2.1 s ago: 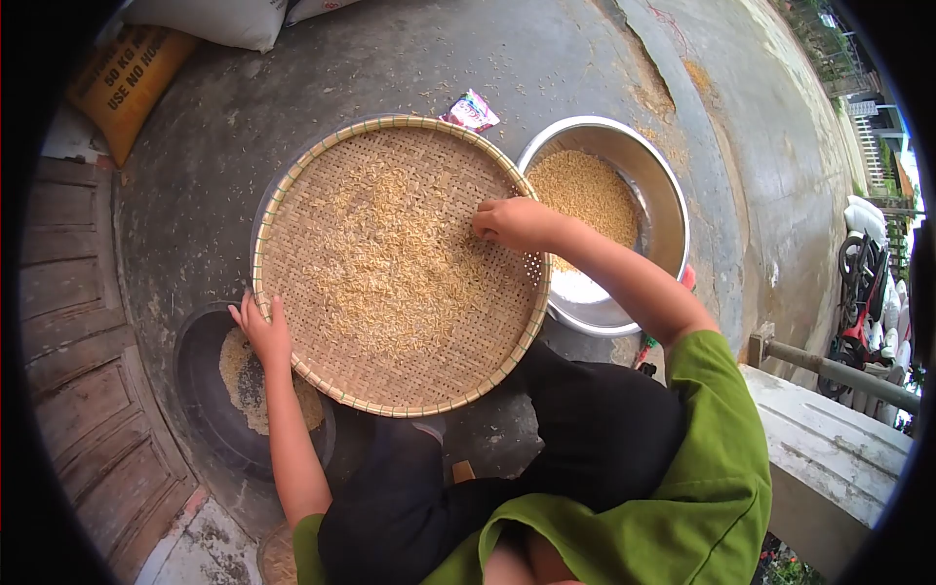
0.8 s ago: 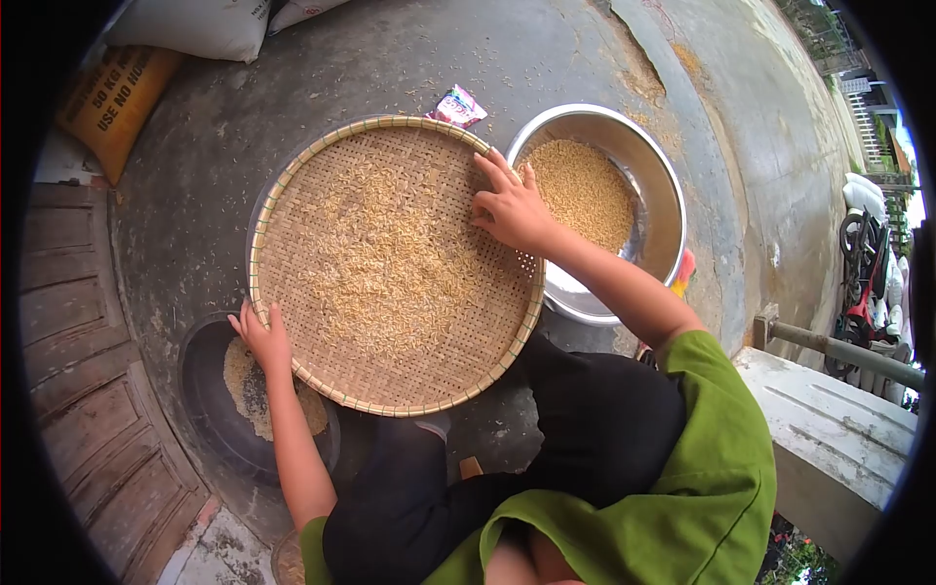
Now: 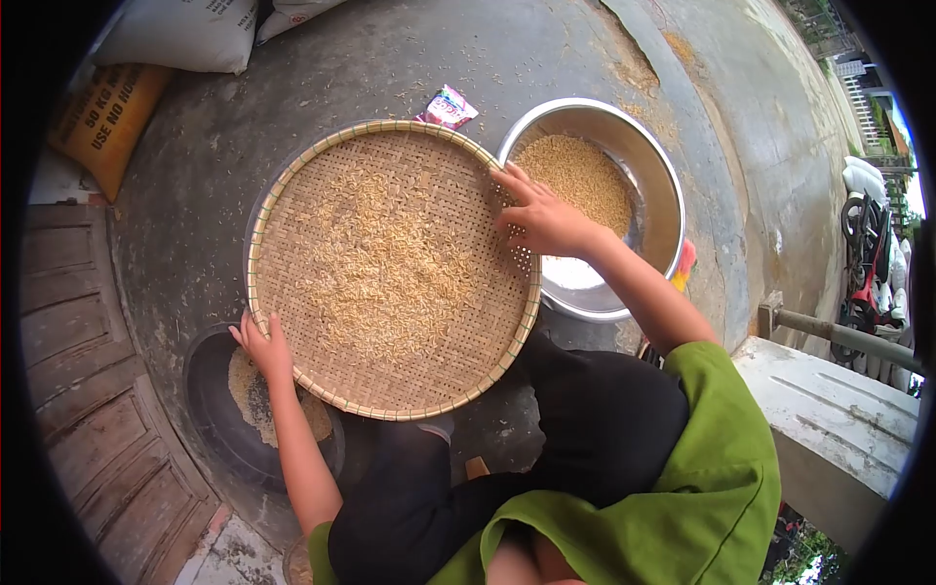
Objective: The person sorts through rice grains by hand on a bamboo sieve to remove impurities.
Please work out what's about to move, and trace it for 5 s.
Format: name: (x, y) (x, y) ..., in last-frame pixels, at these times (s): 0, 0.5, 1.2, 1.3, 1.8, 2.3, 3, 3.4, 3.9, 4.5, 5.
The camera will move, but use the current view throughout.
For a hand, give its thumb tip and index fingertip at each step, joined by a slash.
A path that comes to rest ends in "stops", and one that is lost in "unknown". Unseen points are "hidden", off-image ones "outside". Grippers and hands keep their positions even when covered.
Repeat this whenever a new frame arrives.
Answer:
right hand: (514, 238)/(506, 225) (508, 239)/(508, 234) (520, 233)/(514, 217) (511, 242)/(509, 224) (501, 280)/(497, 255) (504, 259)/(501, 258) (513, 249)/(503, 236) (497, 267)/(493, 265) (497, 266)/(496, 260) (496, 271)/(494, 267) (487, 272)/(486, 263)

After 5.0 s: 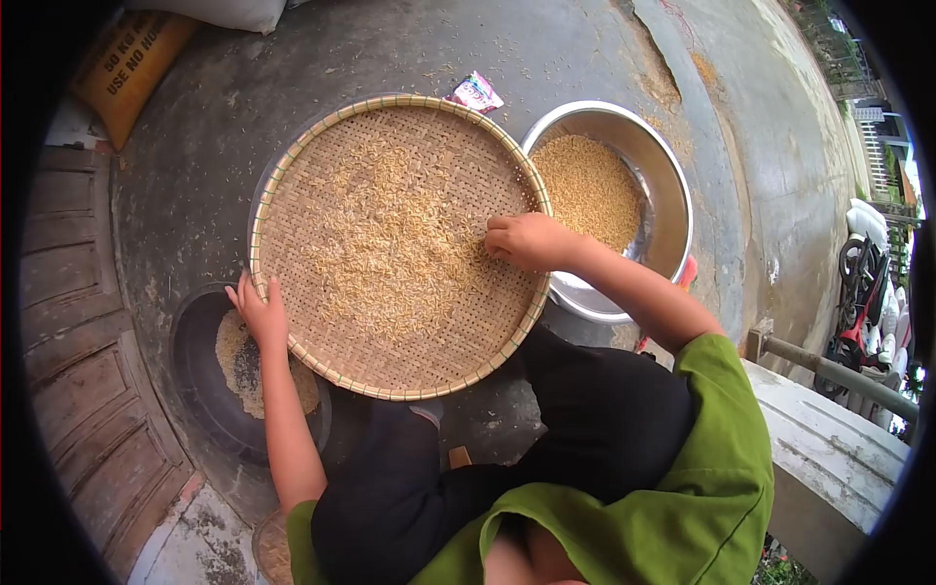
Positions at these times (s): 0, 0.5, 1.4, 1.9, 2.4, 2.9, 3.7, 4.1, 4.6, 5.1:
round woven bamboo sieve: (401, 247) (401, 247) (403, 246) (403, 220) (372, 249) (381, 242) stops
right hand: (500, 258)/(500, 249) (493, 259)/(491, 249) (583, 193)/(583, 189) (560, 198)/(571, 192) (528, 197)/(543, 196) (518, 184)/(530, 175) stops

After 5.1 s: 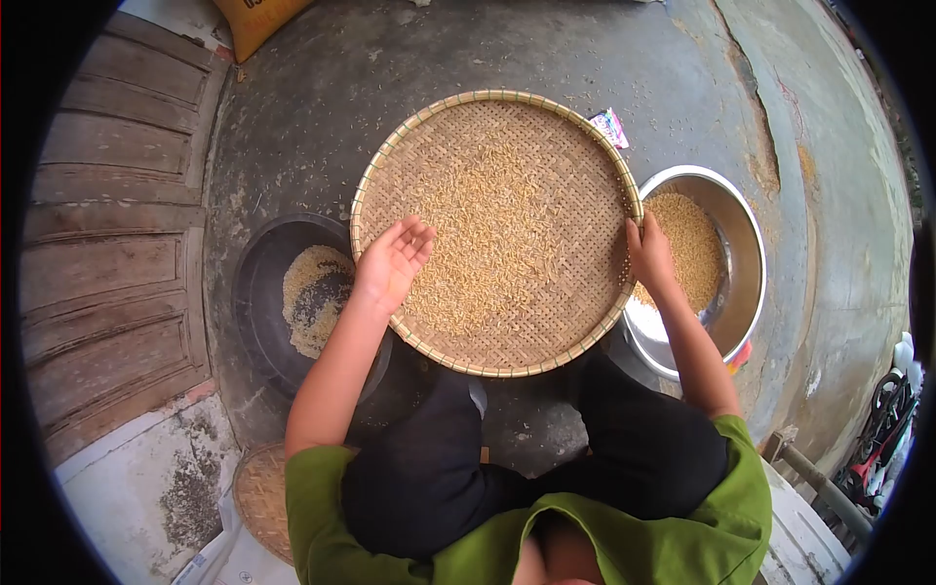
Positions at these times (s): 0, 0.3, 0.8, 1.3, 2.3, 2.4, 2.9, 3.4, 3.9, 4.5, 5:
left hand: (402, 224)/(415, 217) (498, 192)/(495, 167) (678, 216)/(661, 204) (443, 255)/(434, 234) (431, 212)/(439, 225) (448, 190)/(456, 202) (509, 193)/(498, 184) (454, 268)/(448, 255) (440, 243)/(451, 240) (448, 239)/(447, 239) (437, 227)/(443, 233)

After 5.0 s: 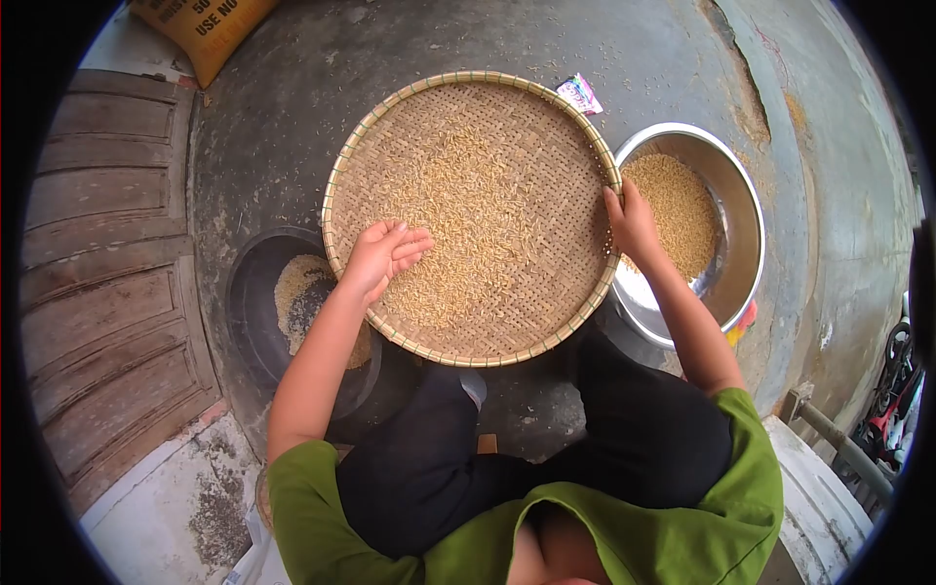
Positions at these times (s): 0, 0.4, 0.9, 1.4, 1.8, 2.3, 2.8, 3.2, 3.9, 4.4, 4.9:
left hand: (402, 224)/(410, 228) (419, 210)/(423, 210) (447, 199)/(444, 204) (424, 274)/(417, 263) (411, 252)/(421, 250) (418, 252)/(424, 243) (412, 246)/(419, 240) (492, 191)/(527, 198) (433, 262)/(422, 239) (425, 240)/(431, 238) (414, 235)/(431, 235)

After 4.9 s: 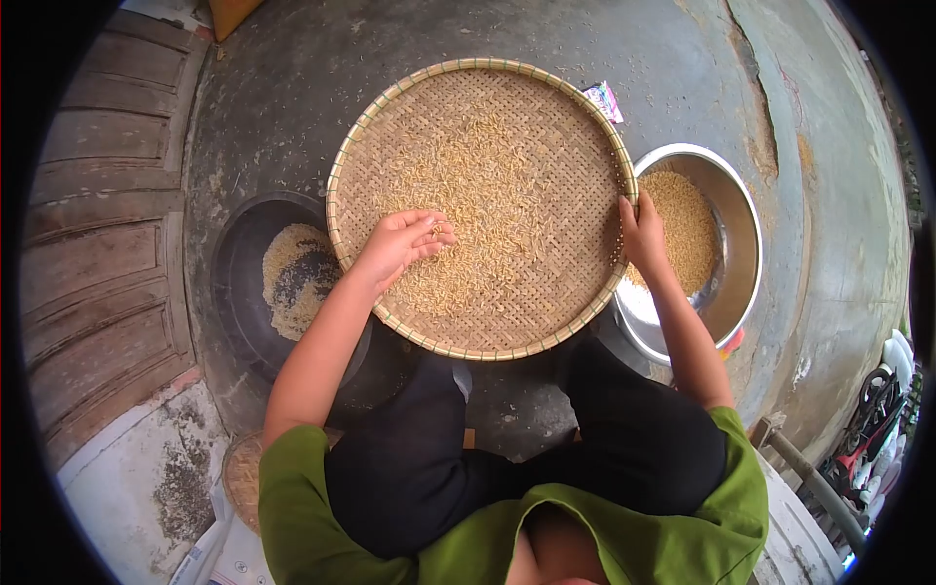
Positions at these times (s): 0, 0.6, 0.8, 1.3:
left hand: (426, 216)/(442, 218) (652, 192)/(654, 193) (520, 192)/(522, 184) (439, 262)/(434, 236)

